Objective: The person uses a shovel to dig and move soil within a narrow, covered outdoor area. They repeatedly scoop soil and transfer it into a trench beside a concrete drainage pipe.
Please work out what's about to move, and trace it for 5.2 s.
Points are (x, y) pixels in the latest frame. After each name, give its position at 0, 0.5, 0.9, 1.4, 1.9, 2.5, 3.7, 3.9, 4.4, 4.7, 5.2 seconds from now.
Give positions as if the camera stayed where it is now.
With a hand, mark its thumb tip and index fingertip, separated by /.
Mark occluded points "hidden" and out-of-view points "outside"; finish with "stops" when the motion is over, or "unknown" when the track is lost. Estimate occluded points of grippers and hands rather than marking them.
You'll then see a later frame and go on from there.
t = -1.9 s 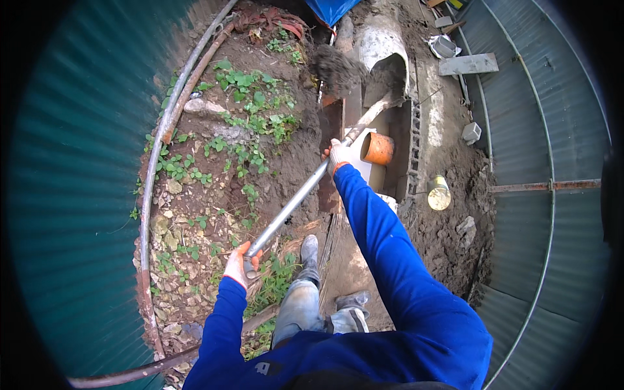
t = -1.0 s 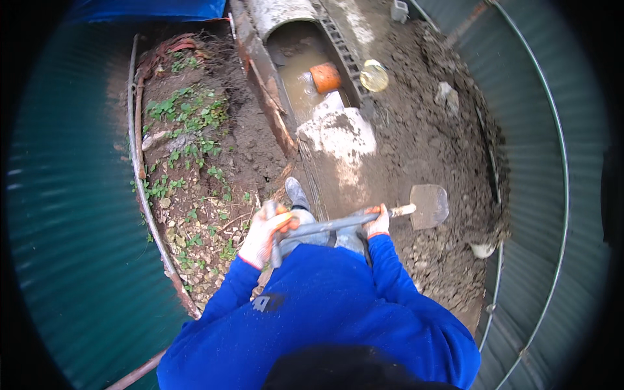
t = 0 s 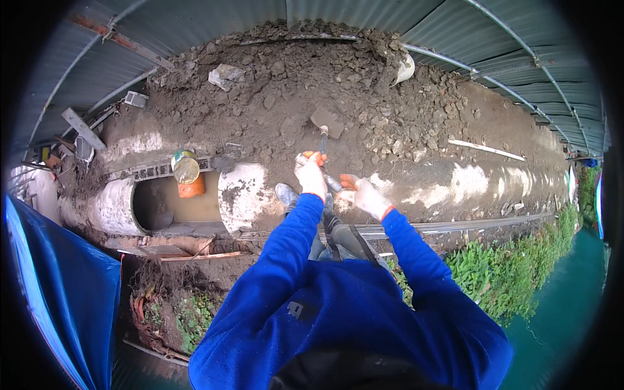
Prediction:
metal shovel with T-handle: (323, 146) (360, 151) (397, 152) (377, 152) (372, 128) (360, 133) (323, 158) (320, 162) (349, 125) (334, 137) (332, 135)
left hand: (319, 152)/(313, 152) (382, 157)/(382, 148) (405, 165)/(405, 158) (382, 164)/(387, 160) (407, 113)/(409, 115) (352, 140)/(352, 145) (321, 163)/(320, 164) (305, 172)/(305, 173) (373, 107)/(369, 106) (346, 132)/(344, 129) (330, 109)/(328, 110)
right hand: (338, 192)/(343, 175) (378, 174)/(384, 165) (413, 178)/(412, 171) (389, 182)/(390, 174) (402, 134)/(406, 129) (360, 157)/(362, 151) (327, 172)/(320, 177) (324, 178)/(320, 187) (371, 112)/(362, 112) (370, 137)/(358, 144) (350, 117)/(338, 126)

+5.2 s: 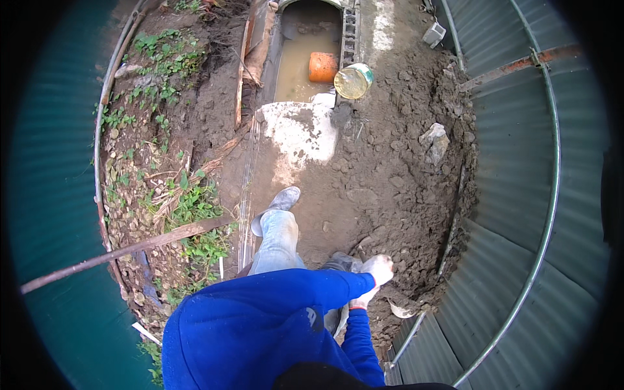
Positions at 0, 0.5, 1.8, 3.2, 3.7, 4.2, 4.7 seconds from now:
metal shovel with T-handle: (360, 263) (358, 244) (313, 229) (235, 188) (226, 185) (199, 117) (183, 62)
left hand: (387, 270)/(387, 267) (351, 236)/(351, 235) (252, 181)/(246, 183) (133, 148)/(132, 149) (137, 185)/(137, 190) (141, 197)/(146, 204) (142, 155)/(145, 158)
right hand: (375, 282)/(367, 268) (332, 250)/(331, 244) (333, 231)/(331, 231) (297, 184)/(290, 188) (276, 172)/(271, 176) (220, 87)/(221, 91) (188, 48)/(191, 52)

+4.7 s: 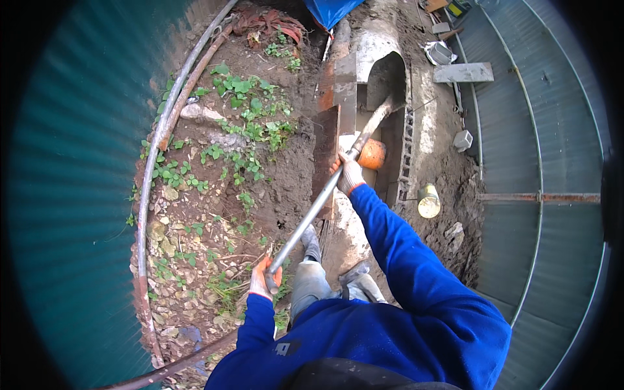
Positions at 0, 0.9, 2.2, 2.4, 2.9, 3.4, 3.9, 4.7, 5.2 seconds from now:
metal shovel with T-handle: (340, 173) (395, 323) (420, 347) (426, 345) (431, 340) (415, 334) (414, 335) (424, 324) (434, 330)
left hand: (264, 259)/(267, 262) (412, 321)/(406, 320) (420, 355)/(418, 354) (429, 353)/(426, 352) (437, 334)/(435, 333) (418, 321)/(417, 321) (412, 326)/(411, 325) (431, 304)/(430, 304) (436, 324)/(434, 324)
right hand: (340, 153)/(340, 157) (392, 305)/(389, 306) (404, 361)/(400, 362) (413, 360)/(409, 359) (428, 346)/(423, 345) (414, 333)/(408, 333) (409, 338)/(405, 337) (426, 314)/(421, 313) (429, 331)/(424, 331)

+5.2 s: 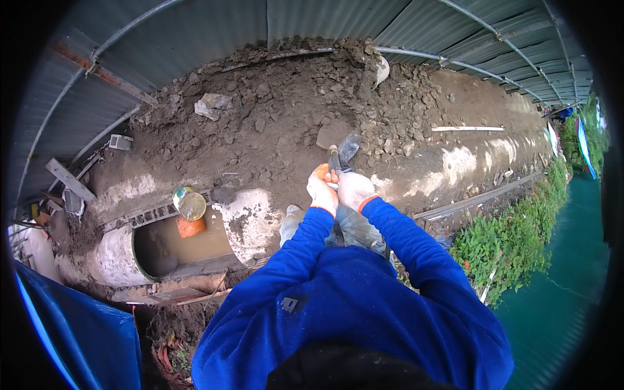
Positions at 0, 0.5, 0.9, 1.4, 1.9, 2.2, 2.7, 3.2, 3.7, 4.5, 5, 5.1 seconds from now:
metal shovel with T-handle: (333, 161) (340, 129) (345, 92) (350, 101) (342, 87) (339, 102) (329, 103) (330, 112) (322, 132) (321, 147) (329, 146) (327, 151)
left hand: (322, 165)/(323, 164) (333, 135)/(335, 133) (335, 91)/(335, 90) (340, 95)/(344, 96) (335, 82)/(336, 85) (338, 99)/(341, 100) (312, 99)/(314, 104) (316, 124)/(318, 128) (309, 161)/(311, 160) (292, 208)/(292, 209) (313, 213)/(314, 214) (309, 219)/(312, 221)
right hand: (336, 179)/(338, 179) (349, 149)/(352, 150) (353, 104)/(354, 104) (351, 110)/(353, 108) (341, 101)/(340, 98) (346, 107)/(339, 111) (328, 114)/(325, 114) (331, 127)/(327, 127) (329, 174)/(323, 165) (324, 124)/(328, 130) (324, 122)/(325, 124) (323, 127)/(324, 129)

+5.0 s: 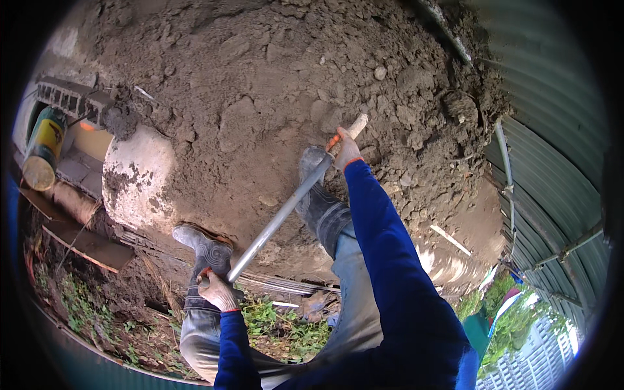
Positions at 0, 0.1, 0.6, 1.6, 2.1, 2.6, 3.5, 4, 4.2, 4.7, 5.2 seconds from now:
metal shovel with T-handle: (310, 181) (300, 186) (254, 243) (213, 375) (232, 387) (216, 378) (97, 342) (158, 371) (175, 378) outside outside
left hand: (207, 269)/(209, 270) (198, 269)/(201, 272) (169, 334)/(170, 330) outside outside outside (160, 371)/(161, 372) outside outside outside outside/(244, 385)
right hand: (340, 127)/(338, 131) (332, 134)/(330, 137) (277, 185)/(278, 191) (203, 311)/(209, 319) (226, 328)/(230, 336) (213, 334)/(215, 343) (81, 322)/(83, 322) (143, 351)/(143, 351) (169, 347)/(173, 351) (220, 363)/(218, 364) outside

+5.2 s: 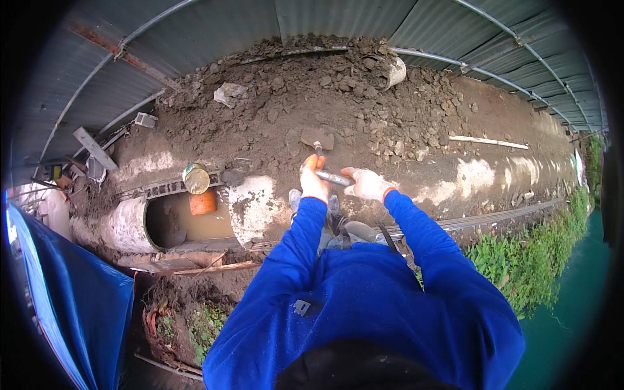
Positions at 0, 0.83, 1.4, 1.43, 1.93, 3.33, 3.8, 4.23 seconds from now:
metal shovel with T-handle: (320, 158) (327, 145) (319, 129) (319, 128) (326, 122) (326, 119) (309, 118) (328, 106)
left hand: (312, 157)/(311, 156) (319, 150)/(323, 147) (312, 135)/(316, 132) (310, 132)/(314, 129) (312, 130)/(315, 127) (336, 116)/(339, 113) (311, 106)/(315, 103) (350, 97)/(354, 94)
right hand: (344, 191)/(343, 170) (328, 163)/(332, 163) (321, 141)/(325, 145) (319, 138)/(323, 142) (321, 136)/(322, 137) (341, 131)/(344, 131) (315, 122)/(322, 123) (352, 115)/(356, 109)

